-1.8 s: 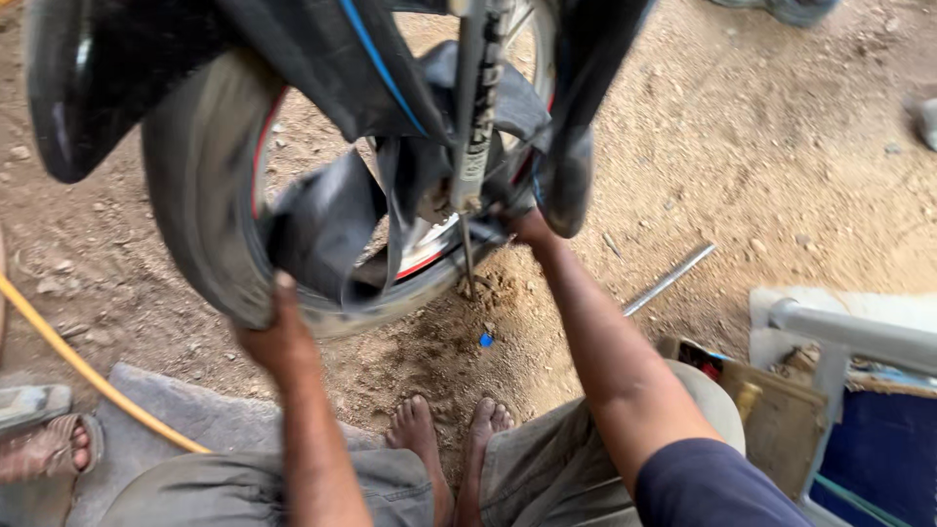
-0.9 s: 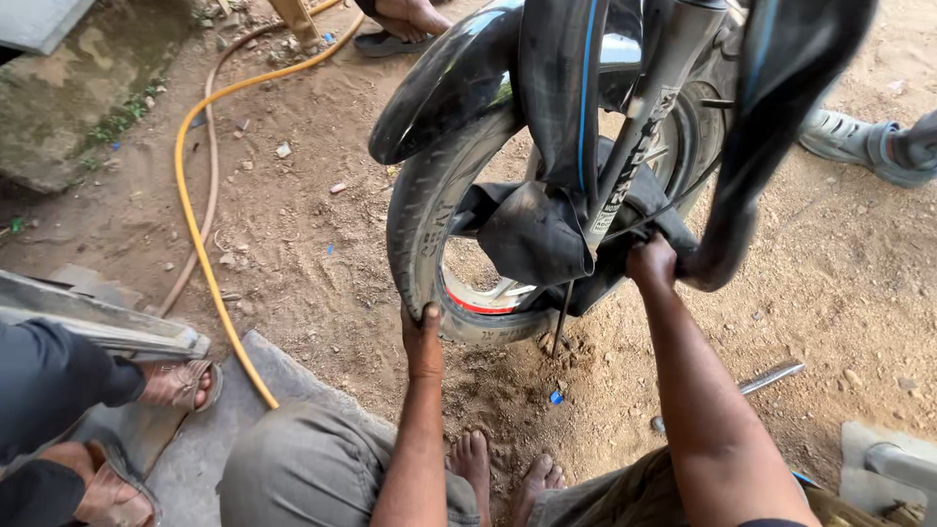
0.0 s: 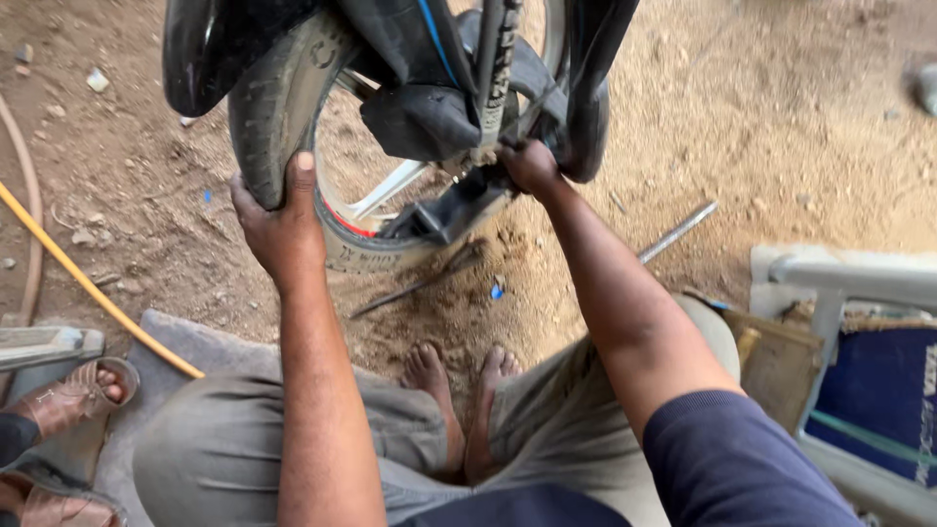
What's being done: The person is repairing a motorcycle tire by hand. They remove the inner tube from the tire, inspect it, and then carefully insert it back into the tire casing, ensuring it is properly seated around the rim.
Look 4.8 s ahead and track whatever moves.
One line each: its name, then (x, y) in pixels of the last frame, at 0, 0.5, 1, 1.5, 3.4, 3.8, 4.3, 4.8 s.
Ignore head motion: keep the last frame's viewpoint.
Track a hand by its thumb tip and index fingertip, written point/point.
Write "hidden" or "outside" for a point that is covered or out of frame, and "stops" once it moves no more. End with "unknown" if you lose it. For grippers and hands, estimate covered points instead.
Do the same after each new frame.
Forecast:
motorcycle front wheel with tire: (398, 124) (389, 137) (362, 158) stops
black rubber inner tube: (432, 117) (422, 125) (412, 95) stops
thin dark metal rod: (410, 288) (410, 288) (410, 288) (376, 271) (483, 167) (455, 159) (469, 157) (496, 176)
left hand: (307, 159)/(244, 162) (294, 161)/(230, 163) (408, 268)/(384, 283) (396, 290)/(397, 306) (516, 174)/(512, 168) (500, 167)/(493, 155) (496, 169)/(494, 166) (443, 227)/(436, 234)
right hand: (496, 148)/(505, 151) (562, 98)/(551, 105) (486, 198)/(496, 198) (457, 258)/(459, 255) (535, 26)/(528, 31) (562, 34)/(553, 40) (553, 31)/(542, 41) (513, 136)/(509, 137)

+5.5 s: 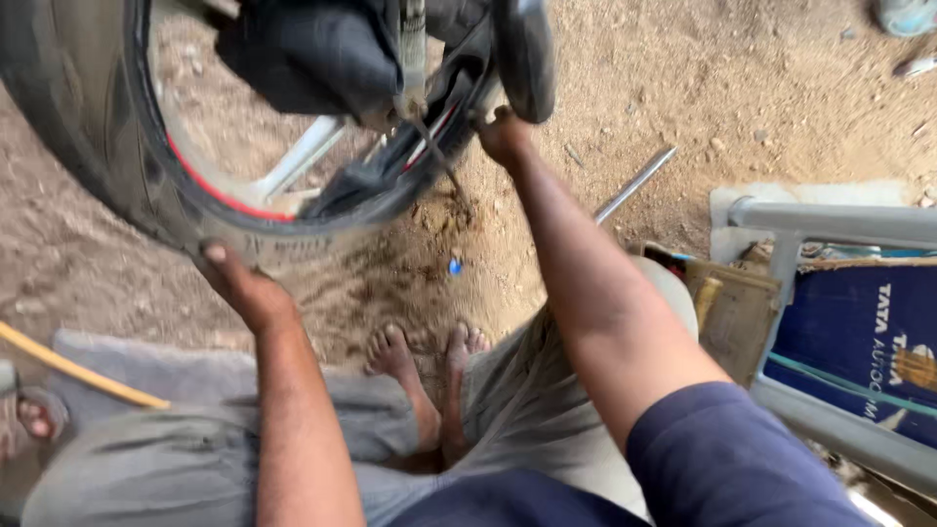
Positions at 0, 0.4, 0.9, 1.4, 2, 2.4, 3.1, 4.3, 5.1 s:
motorcycle front wheel with tire: (263, 102) (251, 105) (263, 105) (246, 71) (246, 87) (236, 78) (302, 106) (267, 144) (294, 140)
black rubber inner tube: (315, 66) (315, 66) (315, 66) (291, 43) (317, 5) (392, 129) (425, 123) (359, 157) (378, 159)
left hand: (210, 263)/(191, 227) (193, 279)/(186, 235) (110, 155)/(40, 161) (328, 109)/(209, 62) outside (363, 22)/outside (405, 226)/(395, 194) (384, 233)/(360, 240) (335, 202)/(344, 230)
right hand: (468, 130)/(494, 121) (468, 92)/(479, 78) (432, 164)/(440, 169) (435, 110)/(450, 105) (451, 136)/(450, 141) (426, 127)/(457, 112) (529, 89)/(510, 91) (321, 205)/(303, 180) (368, 216)/(358, 201)

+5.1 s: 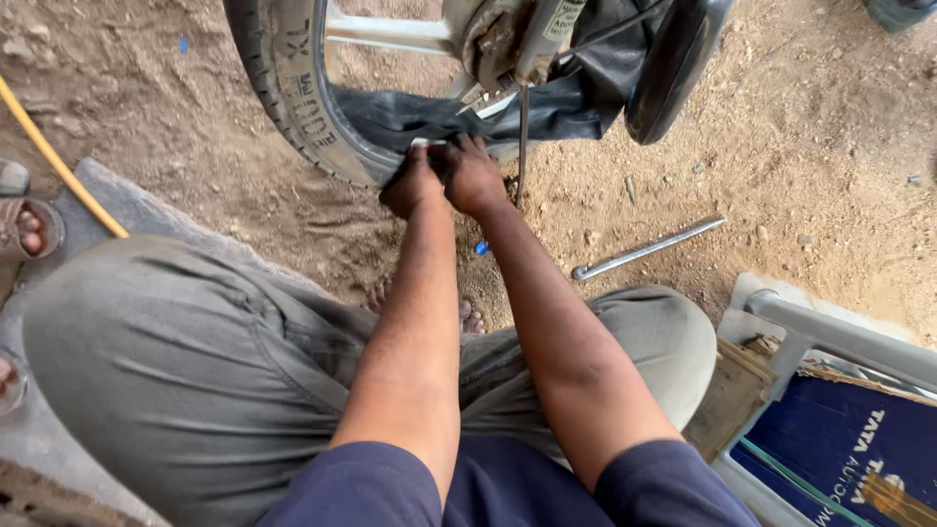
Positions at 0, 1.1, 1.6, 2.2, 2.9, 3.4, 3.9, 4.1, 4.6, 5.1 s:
motorcycle front wheel with tire: (425, 66) (427, 67) (419, 68) (429, 69) (430, 67) (434, 66) (432, 53) (439, 56) (461, 39) (418, 25)
black rubber inner tube: (520, 110) (524, 115) (516, 114) (551, 109) (567, 103) (564, 110) (570, 102) (569, 109) (627, 69) (608, 54)
left hand: (421, 140)/(414, 170) (431, 171)/(416, 173) (431, 171)/(416, 175) (428, 168)/(412, 175) (432, 163)/(404, 183) (434, 167)/(420, 177) (440, 167)/(416, 187) (438, 159)/(414, 182) (372, 180)/(382, 186) (306, 147)/(339, 116)
right hand: (445, 165)/(441, 148) (397, 146)/(404, 130) (396, 151)/(403, 147) (420, 151)/(403, 129) (445, 155)/(454, 171) (400, 165)/(398, 166) (411, 167)/(410, 160) (474, 187)/(479, 191) (607, 86)/(658, 114) (593, 99)/(614, 96)

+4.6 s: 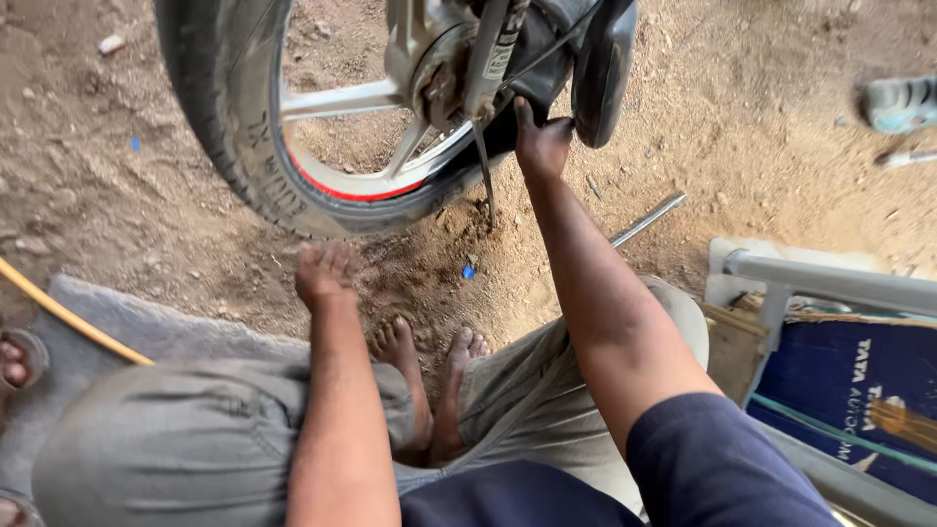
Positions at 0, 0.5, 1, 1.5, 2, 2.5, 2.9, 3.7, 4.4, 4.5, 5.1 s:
motorcycle front wheel with tire: (359, 95) (303, 98) (300, 64) (314, 72) (317, 109) (316, 111) (334, 112) (351, 114) (346, 111) (344, 107) (358, 74)
black rubber inner tube: (527, 81) (508, 66) (462, 122) (453, 144) (428, 158) (435, 149) (430, 139) (433, 159) (454, 134) (451, 131) (463, 135)
left hand: (310, 241)/(323, 244) (230, 235)/(257, 194) (163, 98)/(113, 95) (434, 199)/(420, 192) (426, 225)/(422, 188) (371, 207)/(370, 218) (343, 167)/(366, 211) (370, 203)/(361, 213) (385, 211)/(364, 212) (383, 207)/(363, 213) (266, 220)/(281, 182)
right hand: (513, 101)/(567, 115) (506, 111)/(525, 103) (449, 163)/(461, 165) (492, 120)/(491, 127) (494, 105)/(476, 109) (423, 205)/(416, 182) (419, 202)/(407, 162) (424, 215)/(407, 182) (354, 191)/(357, 206) (327, 201)/(323, 206) (291, 230)/(310, 213)

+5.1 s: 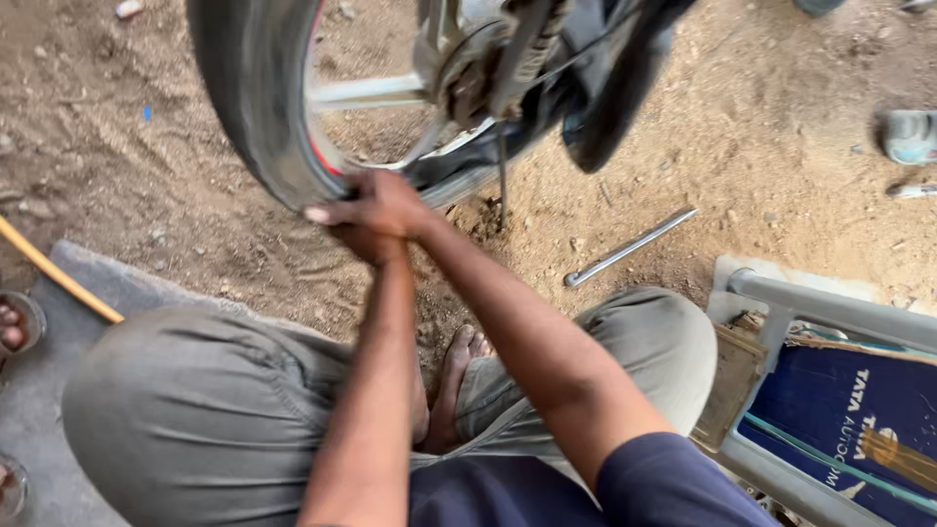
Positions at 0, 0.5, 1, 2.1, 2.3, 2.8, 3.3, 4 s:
motorcycle front wheel with tire: (395, 81) (417, 108) (395, 108) (376, 112) (377, 111) (366, 124) stops
black rubber inner tube: (490, 146) (391, 197) (424, 212) (400, 193) (379, 194) (371, 174) (345, 178) (404, 179)
left hand: (293, 211)/(310, 176) (326, 86)/(178, 68) (397, 242)/(397, 251) (409, 206)/(408, 221) (430, 206)/(415, 208) (364, 193)/(371, 211) (364, 191)/(372, 210) (383, 208)/(366, 213)
right hand: (320, 222)/(337, 207) (331, 112)/(352, 92) (441, 260)/(437, 252) (412, 219)/(434, 224) (396, 219)/(409, 203) (408, 178)/(411, 172) (364, 186)/(375, 172) (327, 186)/(314, 203)

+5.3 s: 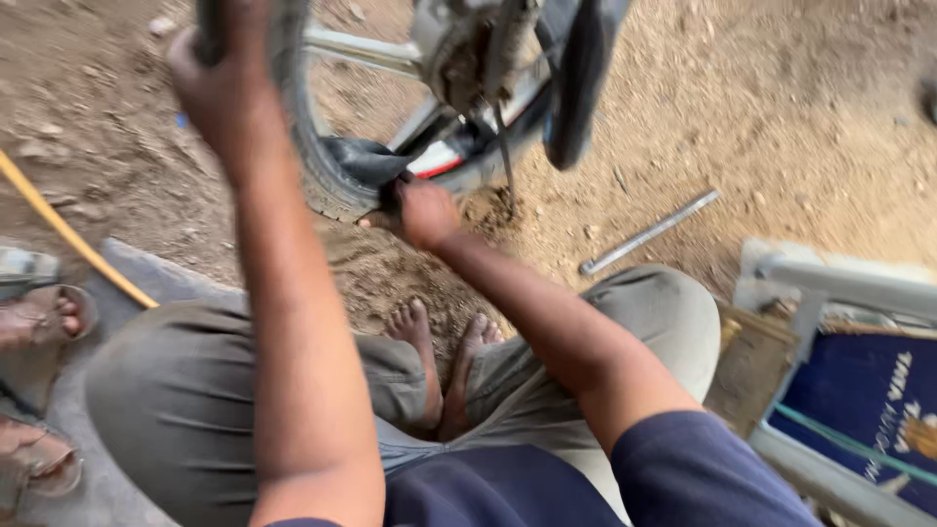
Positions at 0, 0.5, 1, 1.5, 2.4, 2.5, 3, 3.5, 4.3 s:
motorcycle front wheel with tire: (403, 81) (395, 73) (389, 82) (400, 87) (408, 86) (407, 90) (386, 101) (399, 102) (397, 94)
black rubber inner tube: (373, 161) (374, 154) (373, 168) (387, 165) (435, 150) (440, 152) (413, 162) (405, 167) (417, 180)
left hand: (245, 3)/(211, 19) (384, 206)/(353, 220) (400, 180)/(398, 206) (408, 197)/(394, 208) (416, 204)/(392, 212) (418, 212)/(396, 209) (399, 203)/(378, 210) (406, 202)/(379, 224) (408, 204)/(392, 215)
right hand: (366, 228)/(389, 194) (443, 194)/(440, 169) (418, 214)/(411, 193) (434, 218)/(422, 199) (371, 182)/(369, 170) (368, 188)/(368, 176) (352, 182)/(342, 187) (426, 186)/(421, 129) (417, 187)/(415, 175)

